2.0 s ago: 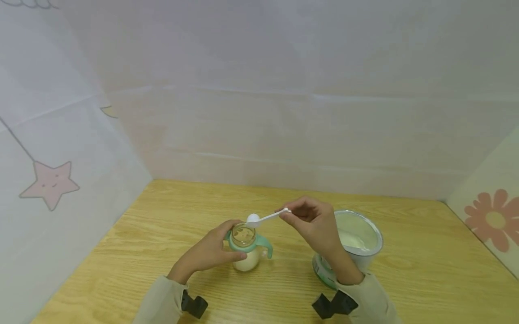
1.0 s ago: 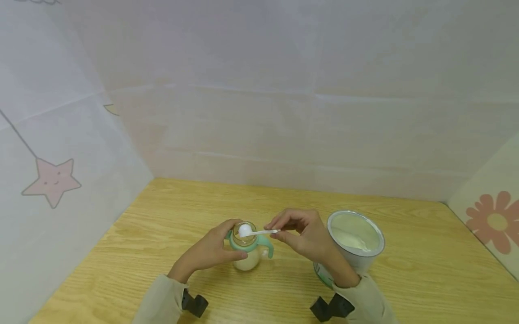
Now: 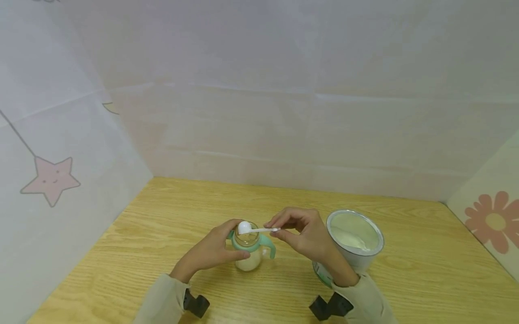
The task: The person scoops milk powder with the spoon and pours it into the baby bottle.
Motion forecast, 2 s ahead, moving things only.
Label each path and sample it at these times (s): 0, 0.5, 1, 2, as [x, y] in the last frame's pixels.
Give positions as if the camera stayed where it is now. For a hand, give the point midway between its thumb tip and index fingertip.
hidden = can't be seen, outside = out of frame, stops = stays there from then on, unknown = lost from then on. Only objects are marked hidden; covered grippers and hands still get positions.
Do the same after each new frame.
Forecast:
white plastic measuring spoon: [257, 230] [258, 231] [259, 230] [287, 225]
left hand: [254, 240] [255, 240] [257, 241] [264, 246]
right hand: [278, 234] [277, 233] [279, 233] [306, 213]

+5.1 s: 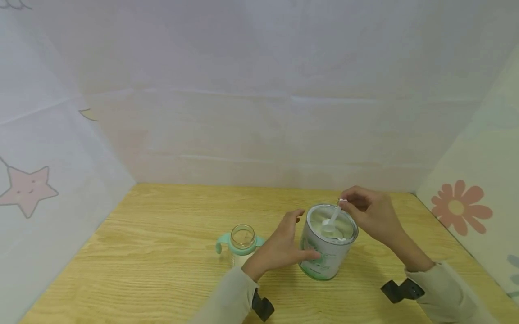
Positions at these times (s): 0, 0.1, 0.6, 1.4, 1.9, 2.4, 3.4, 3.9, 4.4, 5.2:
white plastic measuring spoon: [335, 215] [334, 216] [334, 219] [330, 223] [329, 225] [328, 230] [338, 222] [338, 223] [340, 223] [341, 218]
right hand: [347, 204] [346, 205] [346, 211] [339, 216] [337, 219] [333, 224] [346, 208] [347, 209] [348, 210] [353, 201]

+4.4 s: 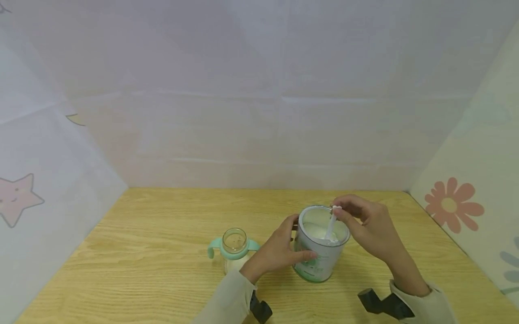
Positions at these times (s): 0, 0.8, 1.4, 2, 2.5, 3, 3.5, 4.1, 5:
white plastic measuring spoon: [332, 224] [333, 220] [334, 218] [334, 217] [336, 215] [339, 212] [338, 210] [334, 208] [332, 203]
left hand: [318, 233] [317, 233] [317, 233] [317, 233] [317, 233] [318, 233] [316, 232] [308, 227] [284, 216]
right hand: [340, 211] [344, 202] [345, 200] [344, 199] [350, 197] [353, 194] [354, 190] [352, 186] [347, 179]

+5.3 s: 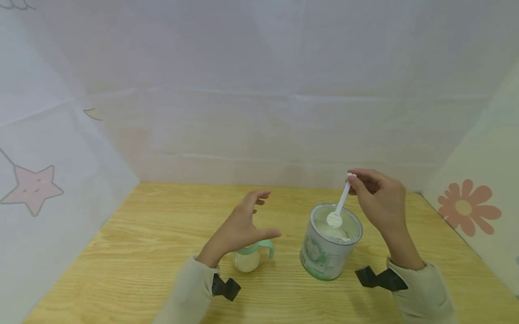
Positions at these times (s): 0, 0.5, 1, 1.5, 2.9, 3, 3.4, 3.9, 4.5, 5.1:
white plastic measuring spoon: [342, 201] [341, 197] [333, 194] [327, 195] [284, 208] [282, 209] [274, 211] [265, 213] [261, 217] [256, 221]
left hand: [281, 214] [261, 219] [249, 227] [248, 230] [254, 238] stops
right hand: [354, 177] [353, 172] [346, 170] [340, 170] [296, 184] [294, 185] [286, 190] [280, 194] [277, 203] [271, 211]

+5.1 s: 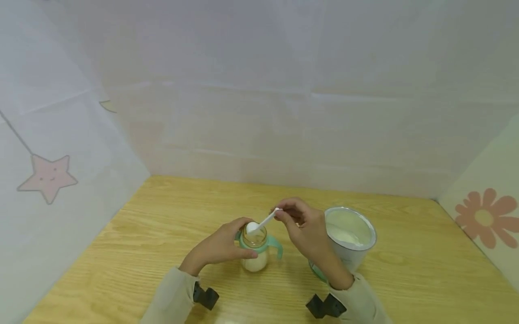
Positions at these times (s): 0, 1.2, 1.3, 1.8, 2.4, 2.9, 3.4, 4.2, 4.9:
white plastic measuring spoon: [264, 221] [262, 230] [262, 229] [262, 230] [262, 239] [263, 237] [263, 237] [264, 237] [267, 235]
right hand: [280, 212] [274, 229] [275, 230] [276, 232] [272, 241] [274, 238] [273, 239] [274, 236] [278, 234]

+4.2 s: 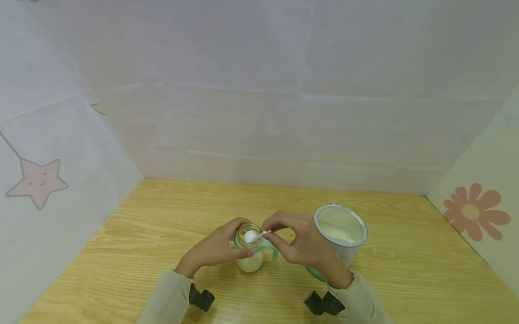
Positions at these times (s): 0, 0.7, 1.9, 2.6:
white plastic measuring spoon: [257, 236] [260, 234] [281, 217] [304, 207]
right hand: [267, 235] [271, 233] [297, 214] [323, 202]

